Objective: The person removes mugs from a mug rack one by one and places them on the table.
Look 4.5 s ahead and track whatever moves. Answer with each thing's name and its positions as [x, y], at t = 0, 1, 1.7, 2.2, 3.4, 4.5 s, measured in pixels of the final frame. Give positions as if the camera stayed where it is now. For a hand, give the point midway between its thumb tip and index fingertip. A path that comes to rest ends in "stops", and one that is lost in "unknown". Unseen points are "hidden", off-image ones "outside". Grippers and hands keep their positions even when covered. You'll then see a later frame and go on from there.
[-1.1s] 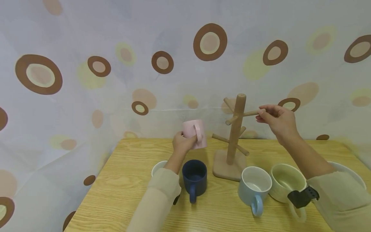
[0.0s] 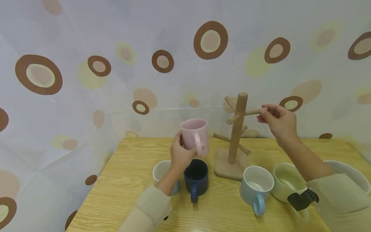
pink mug: [195, 137] [203, 141] [210, 142] [216, 146] [229, 174] [226, 186]
left hand: [198, 137] [206, 142] [212, 143] [216, 148] [226, 123] [232, 123]
right hand: [261, 109] [227, 147] [217, 155] [220, 157] [240, 187] [234, 197]

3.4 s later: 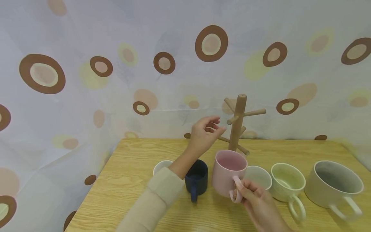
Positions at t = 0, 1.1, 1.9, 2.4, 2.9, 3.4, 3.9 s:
pink mug: [229, 173] [226, 185] stops
right hand: [239, 185] [234, 195] [233, 191] [230, 192] [228, 196] stops

